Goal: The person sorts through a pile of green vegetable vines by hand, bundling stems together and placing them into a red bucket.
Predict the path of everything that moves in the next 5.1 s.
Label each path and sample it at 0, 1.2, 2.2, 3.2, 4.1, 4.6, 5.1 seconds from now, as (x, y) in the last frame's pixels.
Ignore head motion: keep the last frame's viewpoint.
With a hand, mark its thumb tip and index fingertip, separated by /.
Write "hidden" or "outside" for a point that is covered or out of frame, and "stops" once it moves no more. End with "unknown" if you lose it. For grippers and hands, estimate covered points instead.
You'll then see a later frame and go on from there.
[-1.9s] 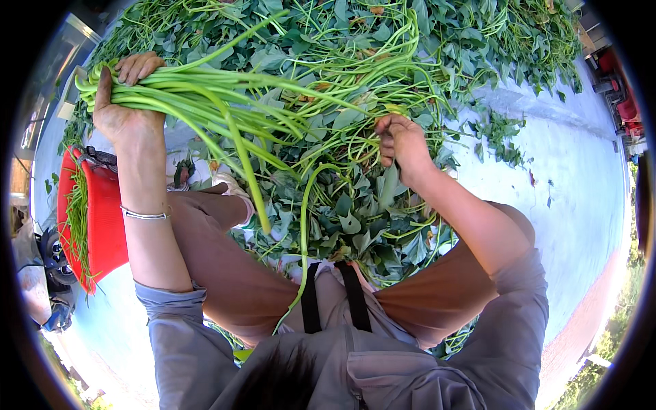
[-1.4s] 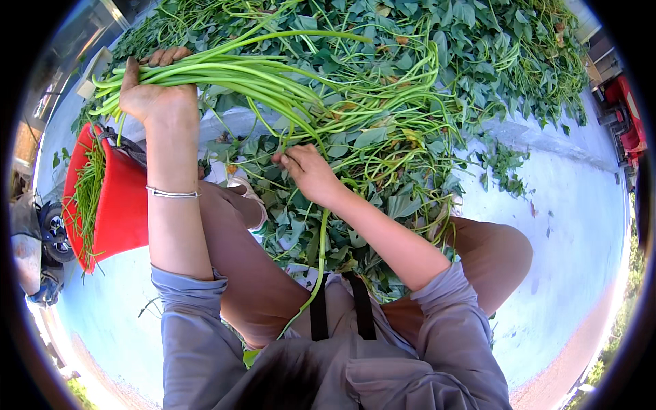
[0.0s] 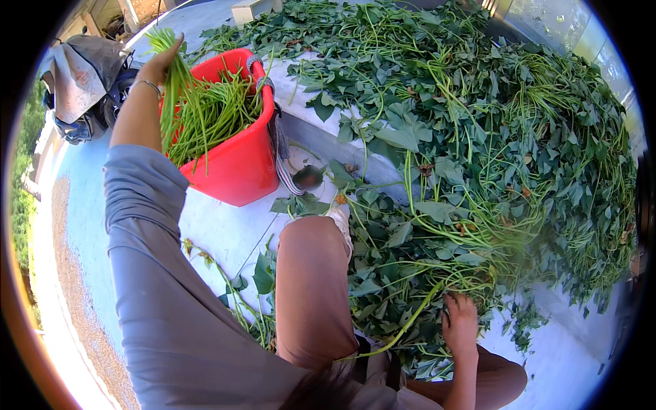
bunch of long leafy vines: hidden hidden hidden (549, 344) (394, 243) (366, 232) (381, 233)
broad green leaf: hidden hidden hidden hidden (505, 323) (527, 332) (527, 335)
left hand: (191, 37)/(184, 59) outside (409, 297)/(416, 286) (491, 303)/(494, 296) (418, 185)/(416, 182) (393, 180)/(385, 170) (401, 204)/(401, 178)
right hand: (446, 316)/(448, 297) (385, 328)/(389, 322) (443, 343)/(440, 348) (612, 300)/(607, 301) (491, 330)/(506, 324) (510, 340)/(513, 339) outside

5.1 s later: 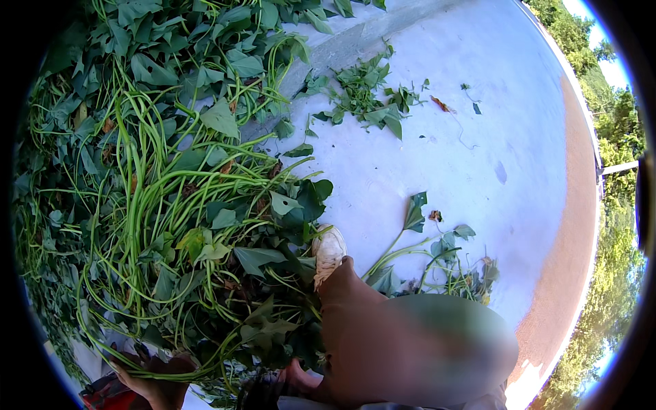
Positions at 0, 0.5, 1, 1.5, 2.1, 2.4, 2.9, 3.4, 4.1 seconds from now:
bunch of long leafy vines: (156, 374) (157, 379) (153, 371) (160, 378) (155, 377) (156, 376) (116, 387) (101, 392) (101, 375)
small dark leaf sprig: (298, 151) (298, 151) (298, 151) (362, 157) hidden hidden hidden hidden hidden
leafy vine scraps: (398, 261) (398, 261) (398, 261) (398, 261) (398, 261) (405, 282) hidden hidden hidden
left hand: (128, 357)/(108, 351) (108, 369)/(108, 355) (107, 362)/(107, 342) (121, 373)/(117, 355) (127, 374)/(119, 359) (118, 373)/(116, 355) unknown
right hand: (422, 345)/(420, 343) (389, 124)/(389, 123) (315, 153)/(309, 136) (370, 159)/(366, 153) (343, 197)/(346, 185) (396, 265)/(396, 260) (422, 305)/(420, 299) (231, 306)/(213, 298) outside/(150, 392)

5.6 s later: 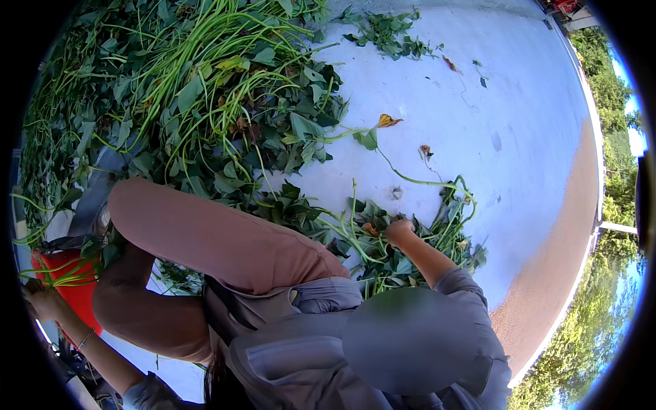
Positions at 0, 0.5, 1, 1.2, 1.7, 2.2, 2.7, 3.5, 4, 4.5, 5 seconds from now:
bunch of long leafy vines: hidden hidden (48, 229) hidden (31, 152) (28, 157) (81, 85) (83, 94) hidden (72, 60) (164, 92)
leafy vine scraps: (377, 228) (333, 214) (396, 221) hidden hidden hidden hidden hidden hidden hidden hidden
right hand: (394, 240)/(395, 234) (355, 215)/(353, 220) (348, 298)/(353, 293) (366, 295)/(371, 291) (79, 116)/(84, 52) (376, 25)/(372, 36) (147, 80)/(148, 107) (98, 120)/(102, 84) (137, 87)/(134, 83) (66, 52)/(74, 77) (156, 98)/(166, 97)

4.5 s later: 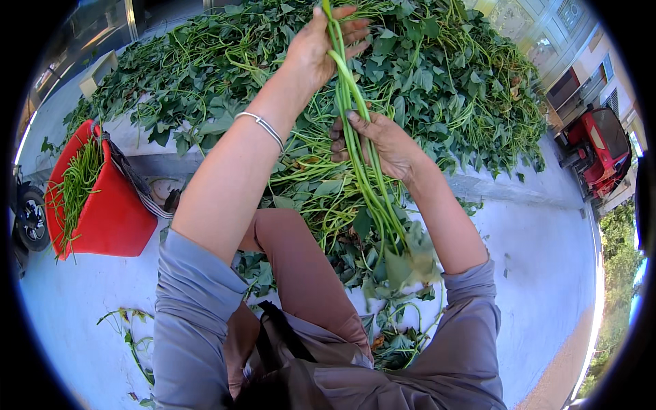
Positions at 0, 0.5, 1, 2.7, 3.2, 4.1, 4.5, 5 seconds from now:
bunch of long leafy vines: (354, 118) (345, 185) (364, 173) (360, 192) (377, 215) (444, 202) (448, 329) (387, 182)
left hand: (321, 10)/(354, 17) (333, 140)/(337, 150) (363, 167)/(366, 181) (348, 145)/(349, 148) (383, 173)/(376, 176) (417, 283)/(411, 263) (360, 256)/(349, 245) (335, 245)/(324, 234)
right hand: (358, 108)/(340, 125) (344, 187)/(343, 189) (367, 149)/(366, 154) (341, 199)/(353, 202) (376, 223)/(377, 212) (438, 190)/(437, 190) (442, 340)/(447, 341) (383, 192)/(392, 193)

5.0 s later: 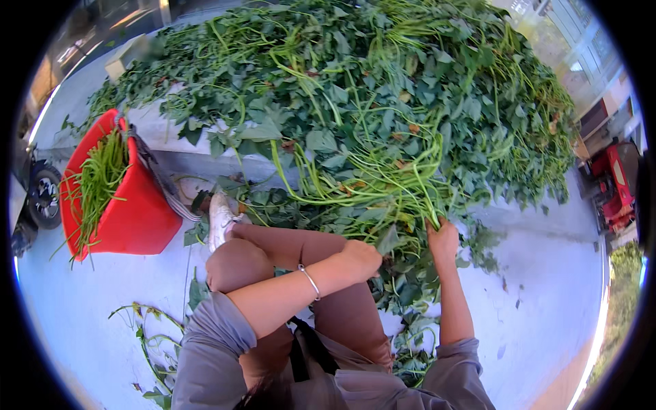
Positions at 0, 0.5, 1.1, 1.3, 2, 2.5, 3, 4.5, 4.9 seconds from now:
bunch of long leafy vines: (430, 215) (460, 163) (461, 220) (482, 239) (478, 263) (487, 287) (468, 302) (433, 287) (472, 274)
left hand: (376, 278)/(366, 265) (394, 267)/(388, 254) (286, 340)/(288, 340) (367, 324)/(368, 325) (394, 319)/(394, 323) (348, 319)/(350, 325) (272, 329)/(273, 336) (415, 300)/(421, 288) (419, 254)/(419, 245)
right hand: (426, 226)/(433, 227) (453, 163)/(458, 170) (454, 213)/(451, 220) (484, 222)/(477, 227) (480, 245)/(473, 243) (487, 267)/(486, 271) (463, 292)/(466, 299) (432, 277)/(429, 274) (491, 254)/(478, 264)

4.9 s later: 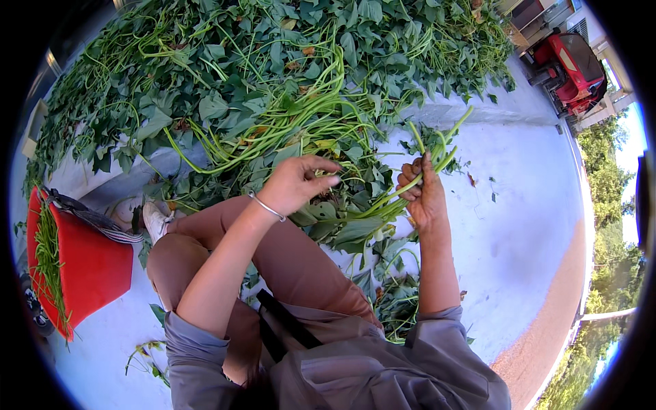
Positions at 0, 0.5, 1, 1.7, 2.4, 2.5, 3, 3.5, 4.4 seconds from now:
bunch of long leafy vines: (415, 182) (361, 189) (344, 183) (348, 171) (345, 199) (346, 204) (341, 217) (218, 210) (109, 252)
handful of long curved vines: hidden hidden hidden hidden hidden hidden hidden (295, 116) (343, 43)
left hand: (334, 182)/(333, 170) (336, 169)/(348, 153) (295, 127)/(319, 136) (332, 143)/(349, 142) (346, 188)/(356, 201) (351, 190)/(360, 205) (348, 194)/(359, 205) (190, 164)/(208, 161) (74, 179)/(81, 176)
right hand: (430, 152)/(418, 170) (346, 196)/(348, 204) (346, 182)/(337, 184) (360, 164)/(356, 173) (346, 160)/(332, 168) (359, 145)/(337, 151) (330, 167)/(314, 172) (336, 114)/(329, 118) outside

